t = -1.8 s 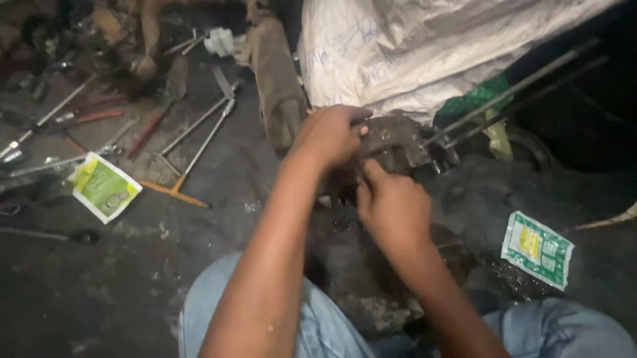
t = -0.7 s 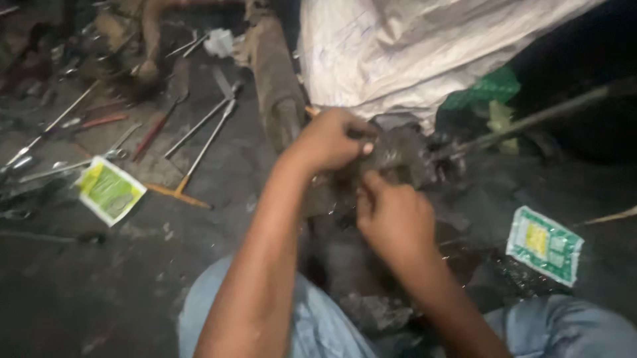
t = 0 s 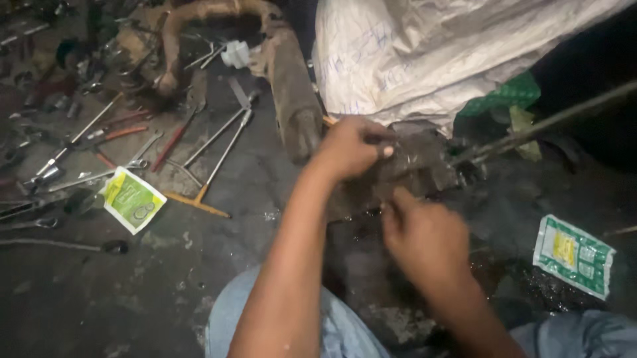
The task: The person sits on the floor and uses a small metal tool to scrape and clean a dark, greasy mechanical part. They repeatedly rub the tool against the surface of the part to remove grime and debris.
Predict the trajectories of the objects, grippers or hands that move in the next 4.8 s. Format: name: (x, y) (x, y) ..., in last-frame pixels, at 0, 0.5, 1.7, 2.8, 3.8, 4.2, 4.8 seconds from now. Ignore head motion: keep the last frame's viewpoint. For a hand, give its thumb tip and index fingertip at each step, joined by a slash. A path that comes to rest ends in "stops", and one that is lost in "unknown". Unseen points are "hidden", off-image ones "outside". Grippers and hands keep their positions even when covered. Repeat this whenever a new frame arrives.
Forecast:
small green-handled screwdriver: hidden (397, 199) (374, 202) hidden (393, 184) stops
greasy engine casing with long studs: (393, 174) (390, 176) (396, 179) (396, 168) (390, 161) (392, 169) (392, 166)
left hand: (388, 155)/(391, 138) (388, 150)/(392, 136) (393, 157)/(398, 142) (390, 153)/(394, 136) (387, 138)/(386, 122) (387, 144)/(389, 131) (384, 137)/(383, 123)
right hand: (386, 213)/(396, 205) (397, 203)/(408, 194) (379, 212)/(383, 203) (395, 210)/(398, 202) (402, 201)/(403, 195) (396, 198)/(401, 196) (397, 193)/(402, 187)

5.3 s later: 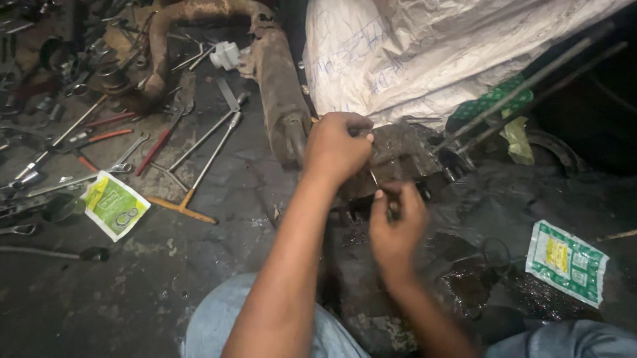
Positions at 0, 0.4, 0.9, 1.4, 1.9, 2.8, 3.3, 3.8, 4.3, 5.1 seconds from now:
small green-handled screwdriver: (384, 196) (388, 194) (388, 194) (399, 197) (391, 191) (405, 194) (445, 170) (451, 169) (460, 139) (427, 108)
right hand: (379, 192)/(384, 189) (384, 194)/(390, 188) (384, 196)/(394, 182) (395, 197)/(401, 190) (384, 193)/(395, 179) (401, 199)/(401, 180) (441, 174)/(449, 160) (448, 175)/(453, 156) (482, 133)/(459, 128) (467, 35)/(455, 57)

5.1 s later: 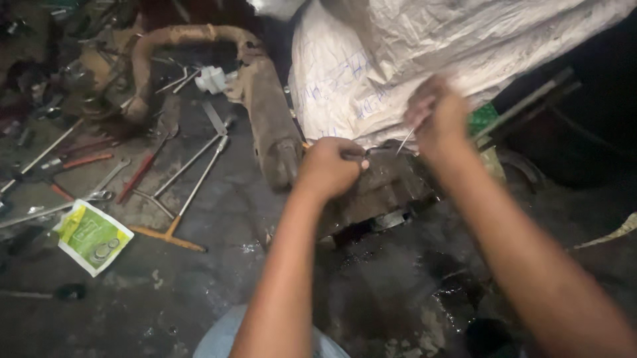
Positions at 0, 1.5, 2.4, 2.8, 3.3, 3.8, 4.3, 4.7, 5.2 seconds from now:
small green-handled screwdriver: (411, 132) (403, 151) (430, 166) (446, 174) (461, 247) (454, 217) (441, 217) (439, 215) (437, 201)
greasy engine casing with long studs: (372, 192) (372, 193) (374, 195) (373, 191) (392, 197) (392, 197) (392, 197) (377, 190) (375, 191)
left hand: (363, 164)/(359, 151) (368, 166)/(365, 153) (369, 166)/(367, 152) (368, 165)/(365, 151) (367, 140)/(365, 133) (449, 202)/(461, 189) (426, 176)/(432, 152) (364, 137)/(357, 128) (364, 137)/(363, 141)
right hand: (445, 67)/(436, 86) (434, 70)/(421, 96) (407, 67)/(399, 90) (469, 151)/(454, 134) (481, 220)/(472, 210) (479, 223)/(486, 223) (450, 246)/(452, 219) (442, 233)/(443, 216) (428, 204)/(429, 190)

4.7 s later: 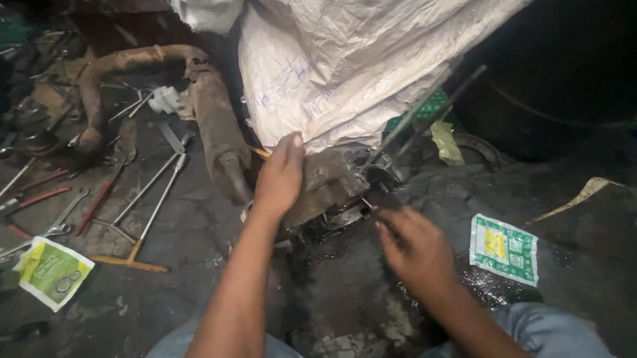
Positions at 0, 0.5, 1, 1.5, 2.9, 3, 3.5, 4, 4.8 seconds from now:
small green-handled screwdriver: (376, 211) (374, 197) (378, 209) (362, 215) (348, 211) (342, 217) (332, 219) (305, 235) (298, 223)
left hand: (298, 141)/(296, 133) (298, 142)/(305, 144) (299, 142)/(305, 149) (300, 140)/(307, 151) (298, 141)/(305, 151) (303, 151)/(305, 164) (310, 160)/(304, 178) (311, 160)/(310, 172) (309, 155)/(312, 162)
right hand: (381, 229)/(380, 212) (365, 202)/(366, 187) (371, 212)/(371, 200) (354, 217)/(355, 207) (338, 215)/(346, 210) (334, 220)/(342, 214) (334, 230)/(337, 217) (313, 239)/(318, 234) (302, 232)/(308, 222)

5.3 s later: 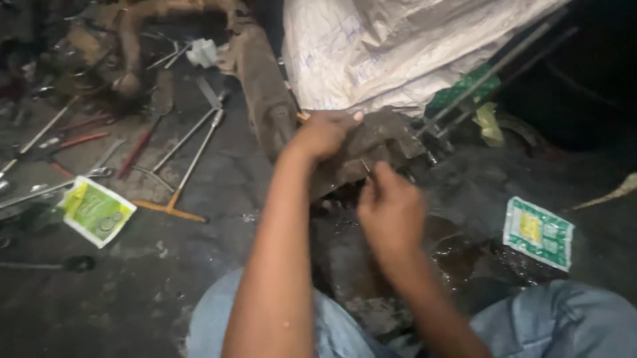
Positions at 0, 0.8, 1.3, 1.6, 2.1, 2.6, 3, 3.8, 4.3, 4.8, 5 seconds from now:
small green-handled screwdriver: (369, 172) (381, 183) (388, 190) (355, 184) (350, 181) (354, 173) (404, 181) (487, 193) (486, 204) (398, 141) (396, 138)
greasy engine casing with long studs: (363, 156) (359, 155) (360, 152) (363, 153) (362, 151) (362, 149) (364, 150) (358, 154) (360, 156) (350, 155) (349, 155)
left hand: (358, 118)/(353, 131) (353, 115)/(351, 122) (355, 115)/(351, 123) (358, 115)/(353, 123) (359, 115)/(356, 124) (358, 112)/(355, 121) (359, 113)/(357, 119) (357, 117)/(345, 130) (321, 93)/(328, 108) (346, 124)/(341, 129) (347, 123)/(343, 130)
right hand: (365, 181)/(372, 172) (360, 189)/(365, 175) (388, 198)/(398, 180) (364, 191)/(366, 185) (367, 196)/(369, 185) (361, 185)/(364, 176) (360, 187)/(365, 179) (489, 199)/(492, 197) (488, 213)/(489, 206) (391, 147)/(401, 139) (387, 138)/(396, 130)

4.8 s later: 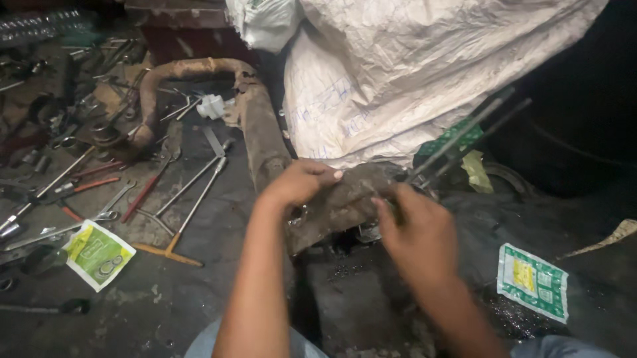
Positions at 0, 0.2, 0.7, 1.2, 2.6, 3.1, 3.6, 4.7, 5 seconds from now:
small green-handled screwdriver: (384, 199) (383, 195) (391, 187) (356, 178) (400, 184) (372, 184) hidden (387, 184) (383, 185)
right hand: (378, 204)/(388, 197) (375, 194)/(383, 188) (384, 188)/(391, 188) (359, 181)/(368, 171) (391, 184)/(399, 179) (361, 184)/(368, 181) (359, 198)/(366, 196) (384, 187)/(397, 188) (384, 185)/(393, 187)

